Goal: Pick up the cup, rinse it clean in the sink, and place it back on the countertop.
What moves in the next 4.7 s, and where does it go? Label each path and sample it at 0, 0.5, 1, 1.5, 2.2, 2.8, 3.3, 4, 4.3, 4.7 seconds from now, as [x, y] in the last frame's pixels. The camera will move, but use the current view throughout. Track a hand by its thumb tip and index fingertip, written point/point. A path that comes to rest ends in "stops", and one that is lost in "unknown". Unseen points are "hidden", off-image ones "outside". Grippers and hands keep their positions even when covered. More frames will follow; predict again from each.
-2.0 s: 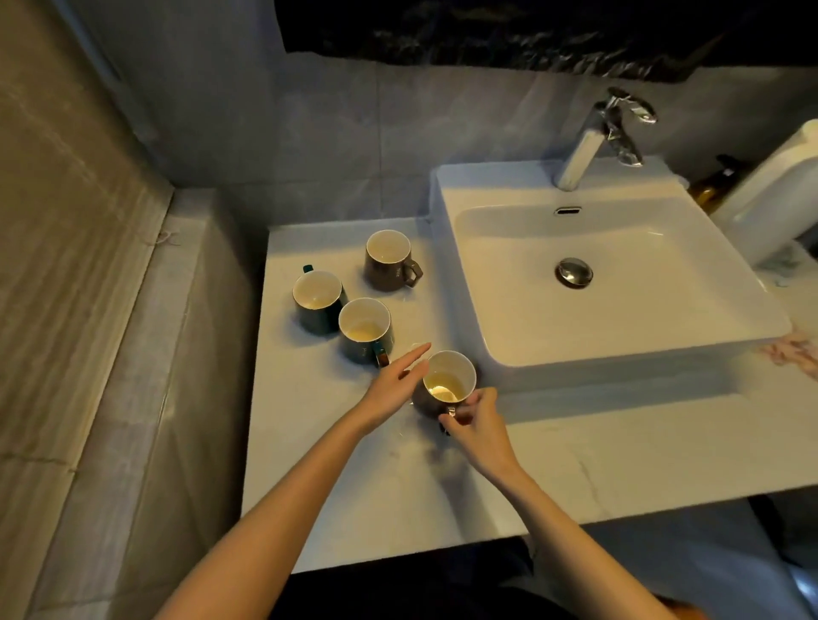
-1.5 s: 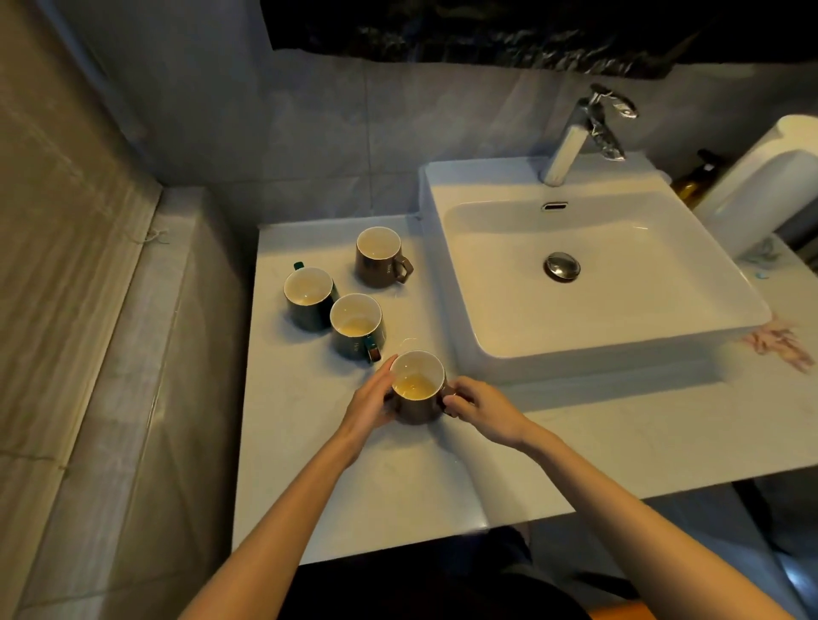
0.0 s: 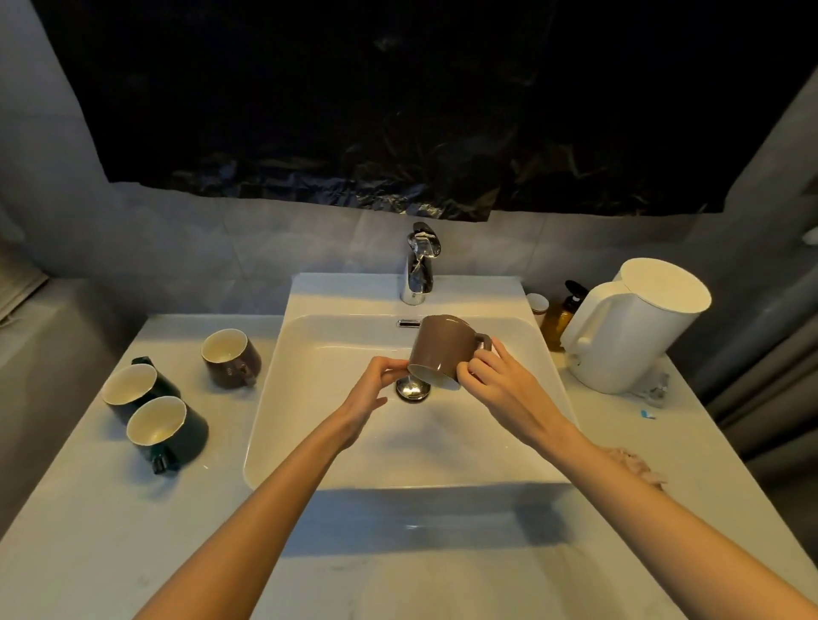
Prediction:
brown mug: [444, 350] [439, 338] [426, 352] [412, 327] [409, 319] [409, 316] [404, 324] [404, 325] [401, 329] [399, 334]
left hand: [386, 358]/[410, 365] [387, 349]/[409, 348] [430, 375]/[408, 320] [432, 349]/[408, 305] [426, 342]/[402, 294] [426, 341]/[405, 291] [415, 352]/[409, 296] [404, 321]/[385, 298] [398, 321]/[385, 301] [397, 320]/[388, 305]
right hand: [486, 405]/[466, 380] [484, 390]/[462, 366] [456, 345]/[450, 351] [430, 268]/[439, 238] [414, 232]/[416, 230] [414, 234]/[416, 216] [448, 349]/[409, 335] [420, 351]/[399, 345] [422, 355]/[404, 345] [415, 364]/[401, 355]

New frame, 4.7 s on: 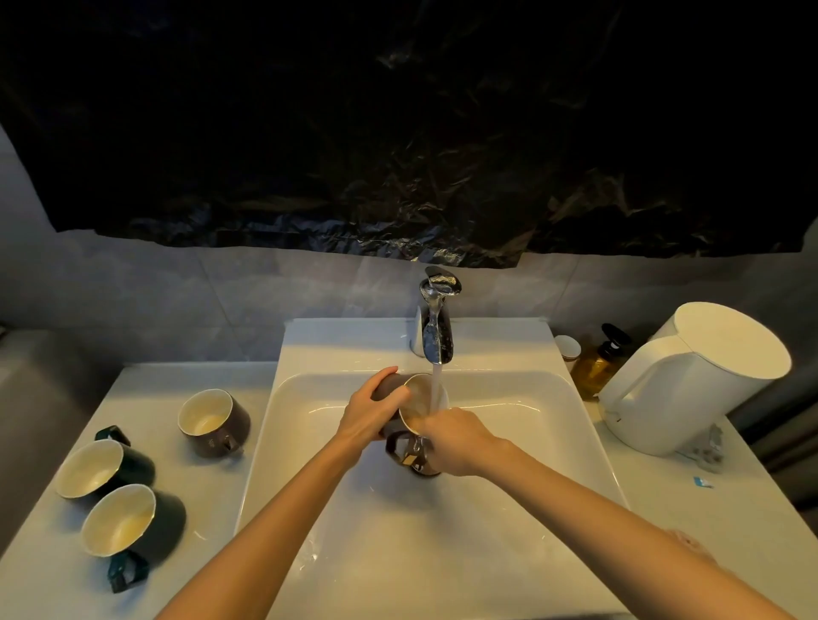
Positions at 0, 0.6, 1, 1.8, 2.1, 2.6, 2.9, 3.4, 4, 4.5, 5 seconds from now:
brown mug: [410, 403] [409, 396] [408, 404] [413, 401] [410, 407] [409, 406] [409, 408] [425, 403] [429, 399] [418, 399] [418, 408]
left hand: [408, 388]/[396, 366] [401, 387]/[388, 372] [408, 388]/[395, 376] [409, 387]/[389, 374] [406, 384]/[380, 368] [405, 385]/[396, 368] [404, 383]/[400, 372] [403, 397]/[390, 378] [408, 395]/[422, 406] [403, 391]/[423, 400] [406, 388]/[421, 411]
right hand: [430, 441]/[413, 427] [407, 428]/[400, 419] [439, 434]/[418, 426] [427, 425]/[431, 410] [410, 438]/[405, 422] [421, 431]/[425, 414] [416, 435]/[422, 413] [427, 393]/[424, 389] [453, 386]/[440, 418] [408, 373]/[417, 368] [425, 359]/[427, 378]

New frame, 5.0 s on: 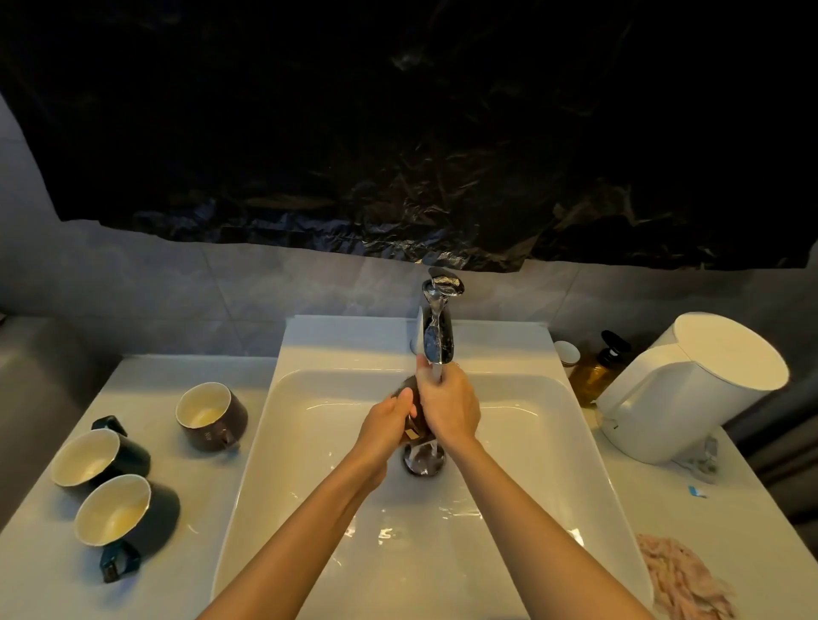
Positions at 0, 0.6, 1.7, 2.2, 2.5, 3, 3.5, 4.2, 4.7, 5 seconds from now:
left hand: [405, 387]/[419, 410] [388, 387]/[397, 412] [376, 376]/[391, 391] [369, 377]/[383, 382] [401, 403]/[398, 368] [422, 418]/[408, 368] [417, 416]/[401, 370] [426, 401]/[403, 369] [421, 412]/[409, 364] [410, 395]/[391, 361]
right hand: [425, 359]/[426, 379] [437, 361]/[425, 381] [440, 358]/[419, 367] [424, 358]/[408, 377] [433, 361]/[428, 372] [424, 363]/[422, 374] [418, 366]/[412, 377] [423, 372]/[429, 370] [425, 361]/[420, 372] [417, 370]/[419, 376]

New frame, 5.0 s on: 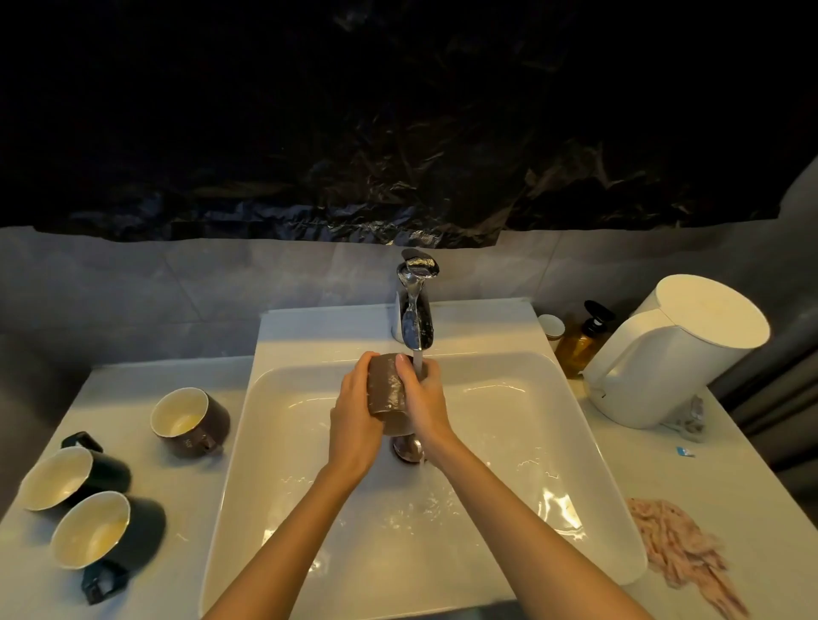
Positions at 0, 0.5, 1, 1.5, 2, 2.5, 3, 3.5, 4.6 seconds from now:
left hand: [392, 384]/[370, 351] [392, 392]/[368, 351] [384, 377]/[363, 348] [373, 373]/[371, 350] [376, 379]/[391, 375] [378, 383]/[385, 384] [368, 377]/[376, 375] [358, 381]/[367, 379] [380, 376]/[385, 373]
right hand: [398, 358]/[402, 363] [416, 348]/[400, 360] [401, 362]/[393, 355] [415, 356]/[400, 394] [437, 391]/[426, 404] [400, 378]/[393, 353] [407, 374]/[395, 367] [413, 393]/[403, 373] [404, 341]/[383, 347]

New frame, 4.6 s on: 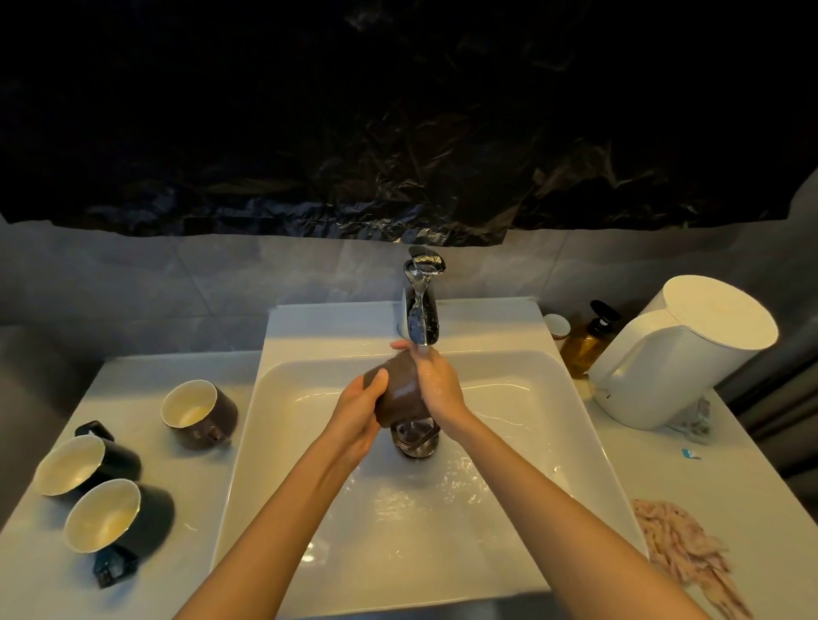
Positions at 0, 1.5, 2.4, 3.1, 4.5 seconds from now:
brown mug: [400, 390] [450, 393] [440, 394] [403, 406] [429, 392]
left hand: [386, 371]/[391, 369] [418, 344]/[419, 373] [418, 387]/[413, 406] [375, 391]/[385, 408] [375, 469]/[402, 455]
right hand: [410, 337]/[390, 343] [462, 385]/[456, 388] [451, 373]/[437, 360] [441, 294]/[430, 250] [444, 394]/[456, 353]

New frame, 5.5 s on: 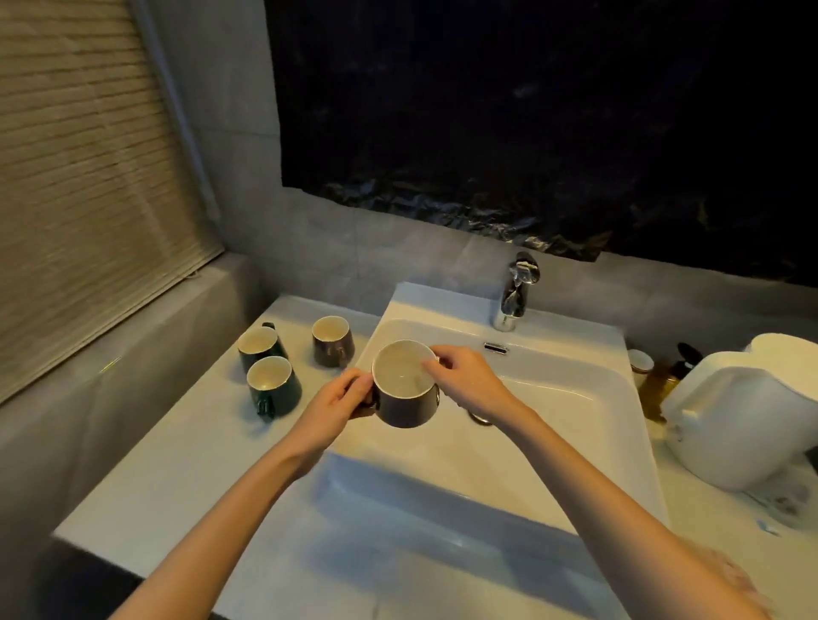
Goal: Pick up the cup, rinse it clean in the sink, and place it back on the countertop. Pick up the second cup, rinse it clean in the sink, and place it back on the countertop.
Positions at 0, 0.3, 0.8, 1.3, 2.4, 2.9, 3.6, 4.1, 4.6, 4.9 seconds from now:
brown mug: [405, 382] [289, 390] [181, 408] [186, 418] [195, 420] stops
green mug: [274, 385] [274, 385] [274, 385] [274, 385] [271, 383] [294, 357] [482, 390] [551, 365] [548, 357] [536, 364]
left hand: [370, 376]/[383, 388] [248, 388]/[265, 394] [147, 417]/[156, 418] [152, 425]/[160, 431] [255, 365]/[267, 362] [254, 324]/[274, 334] [439, 344]/[458, 369] [499, 335]/[513, 351] [502, 332]/[515, 348] [502, 348]/[502, 335]
right hand: [420, 354]/[413, 366] [302, 364]/[301, 367] [196, 386]/[200, 382] [198, 397]/[206, 392] [262, 392]/[256, 403] [304, 363]/[298, 375] [495, 399]/[493, 401] [562, 389]/[557, 376] [561, 404]/[556, 379] [553, 369]/[549, 370]

